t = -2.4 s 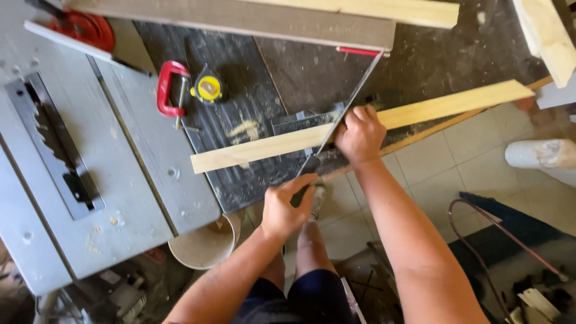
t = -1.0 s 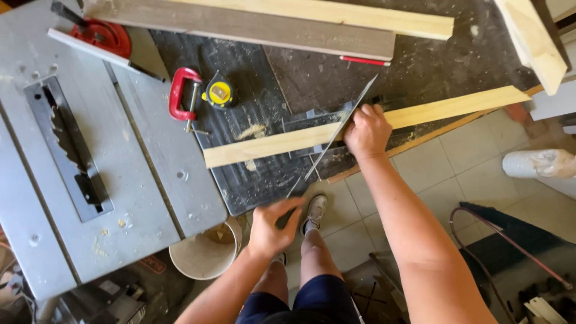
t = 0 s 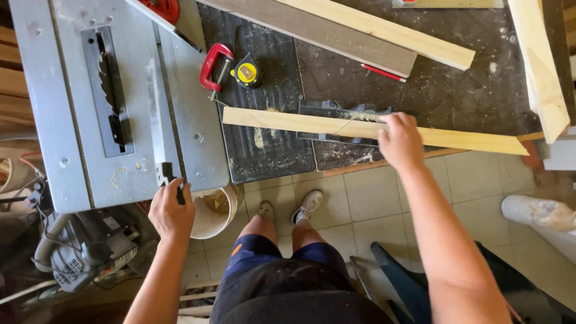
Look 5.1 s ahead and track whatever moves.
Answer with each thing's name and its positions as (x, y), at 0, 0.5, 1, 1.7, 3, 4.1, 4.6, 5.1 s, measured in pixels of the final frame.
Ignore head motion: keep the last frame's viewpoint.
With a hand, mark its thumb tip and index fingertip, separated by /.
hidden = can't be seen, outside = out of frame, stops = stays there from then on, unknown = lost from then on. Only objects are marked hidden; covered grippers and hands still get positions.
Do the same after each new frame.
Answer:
hand saw with black handle: (162, 135) (160, 120) stops
long pale wood strip with mitered end: (373, 131) (365, 133) (369, 136) (347, 174) (351, 167) (326, 185) (376, 139) (368, 134)
left hand: (186, 183)/(180, 181) (209, 173)/(188, 154) (276, 116)/(281, 113) (268, 157)/(279, 154) (265, 149)/(274, 145) (245, 153)/(225, 165) (286, 134)/(287, 111) (283, 129)/(285, 116)
right hand: (382, 132)/(383, 120) (409, 155)/(412, 128) (414, 153)/(423, 147) (417, 191)/(418, 188) (420, 180)/(432, 177) (421, 187)/(432, 190) (423, 140)/(436, 143) (402, 134)/(416, 134)

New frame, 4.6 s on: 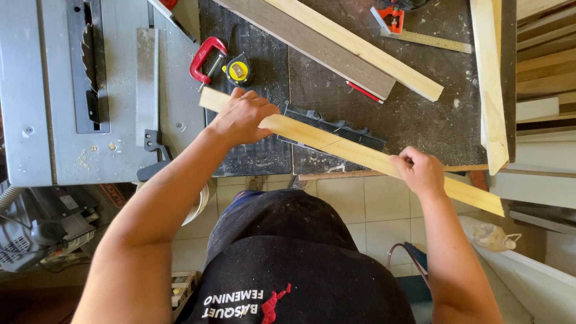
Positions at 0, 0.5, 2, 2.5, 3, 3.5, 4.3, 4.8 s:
hand saw with black handle: (148, 106) (148, 106) (148, 106) (148, 106) (153, 105) (222, 125) (308, 148) (306, 151)
long pale wood strip with mitered end: (351, 151) (345, 145) (337, 140) (335, 138) (336, 142) (333, 141) (337, 142) (338, 143)
black plastic miter box: (333, 134) (333, 134) (334, 136) (320, 132) (324, 135) (327, 134) stops
left hand: (272, 135)/(276, 114) (268, 130)/(272, 117) (270, 139)/(275, 117) (213, 143)/(202, 132) (182, 180)/(164, 163) (189, 202)/(175, 207) (262, 196)/(252, 196) (261, 193)/(252, 193)
right hand: (390, 158)/(401, 161) (374, 149)/(386, 151) (321, 153)/(340, 132) (317, 155)/(328, 129) (324, 156)/(334, 133) (324, 157)/(336, 133) stops

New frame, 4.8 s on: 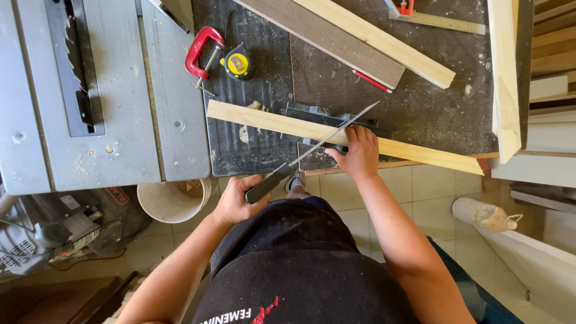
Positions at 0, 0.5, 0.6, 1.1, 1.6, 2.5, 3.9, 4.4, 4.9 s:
hand saw with black handle: (313, 149) (310, 149) (311, 148) (313, 147) (313, 140) (323, 144) (333, 133) (315, 146) (330, 135)
long pale wood strip with mitered end: (345, 138) (344, 138) (344, 138) (343, 138) (335, 136) (347, 139) (368, 141) (368, 142) (364, 142)
left hand: (269, 196)/(260, 196) (266, 196)/(264, 184) (268, 192)/(264, 168) (274, 197)/(277, 168) (271, 185)/(278, 164) (282, 193)/(288, 175) (295, 174)/(305, 157) (277, 189)/(290, 181) (289, 178)/(306, 166)
right hand: (328, 154)/(345, 131) (328, 155)/(346, 133) (328, 155)/(345, 132) (332, 147)/(346, 133) (349, 134)/(348, 136) (346, 138)/(345, 142) (343, 137)/(341, 139) stops

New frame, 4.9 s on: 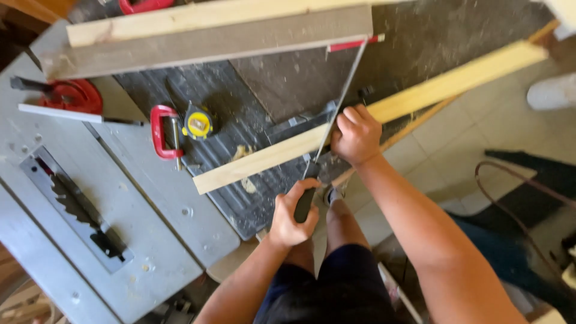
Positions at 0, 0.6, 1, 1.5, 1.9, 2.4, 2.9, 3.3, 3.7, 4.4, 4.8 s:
hand saw with black handle: (329, 131) (319, 157) (321, 150) (330, 127) (322, 142) (320, 144) (323, 136) (320, 143) (310, 165) (314, 151) (314, 151)
long pale wood strip with mitered end: (371, 115) (369, 119) (371, 115) (369, 115) (364, 114) (365, 113) (362, 116) (363, 115) (361, 119) (355, 119) (355, 117)
left hand: (312, 208)/(321, 187) (309, 232)/(315, 215) (306, 231)/(314, 213) (307, 208)/(316, 184) (305, 225)/(315, 202) (303, 226)/(312, 204) (303, 213)/(312, 190) (305, 229)/(312, 207) (294, 248)/(302, 225) (292, 234)/(301, 212) (303, 234)/(310, 211)

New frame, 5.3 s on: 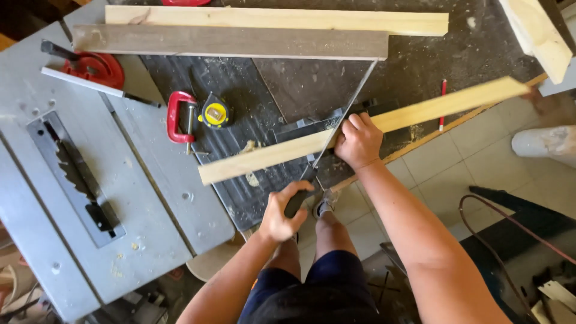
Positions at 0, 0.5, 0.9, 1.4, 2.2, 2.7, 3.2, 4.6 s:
hand saw with black handle: (331, 139) (324, 149) (332, 134) (320, 156) (321, 146) (324, 146) (324, 143) (315, 137)
long pale wood strip with mitered end: (365, 129) (364, 127) (362, 127) (361, 125) (356, 126) (360, 128) (359, 125) (338, 127)
black plastic miter box: (326, 134) (326, 136) (322, 133) (321, 139) (320, 136) (323, 135) (337, 129) (329, 126)
red pencil: (443, 104) (443, 104) (443, 104) (443, 104) (443, 104) (443, 104) (448, 109) (264, 74)
left hand: (300, 211)/(312, 191) (305, 221)/(314, 203) (309, 200)/(319, 180) (299, 236)/(308, 214) (303, 219)/(313, 199) (301, 215)/(311, 193) (299, 216)/(310, 194) (300, 204)/(306, 184)
right hand: (346, 132)/(346, 136) (345, 132)/(345, 136) (348, 127)/(346, 135) (341, 133)/(341, 138) (341, 130)/(342, 136) (343, 131)/(342, 135) (437, 116)/(453, 110) (349, 117)/(350, 117)

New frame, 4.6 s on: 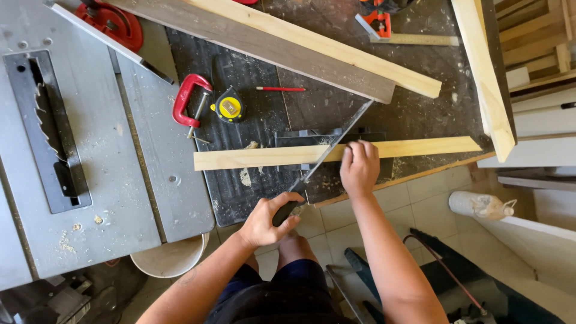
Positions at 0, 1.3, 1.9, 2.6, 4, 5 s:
hand saw with black handle: (322, 158) (310, 160) (306, 151) (310, 157) stops
long pale wood strip with mitered end: (337, 153) (331, 151) (331, 146) (330, 149) (326, 155) (327, 148)
left hand: (295, 216)/(303, 199) (285, 221)/(292, 205) (294, 214)/(301, 198) (297, 212)/(304, 195) (288, 219)/(296, 201) (296, 220)/(302, 201)
right hand: (348, 147)/(349, 148) (356, 140)/(354, 141) (360, 138)/(356, 138) (357, 136)/(352, 135) (354, 140)/(350, 140) (353, 134)/(350, 135)

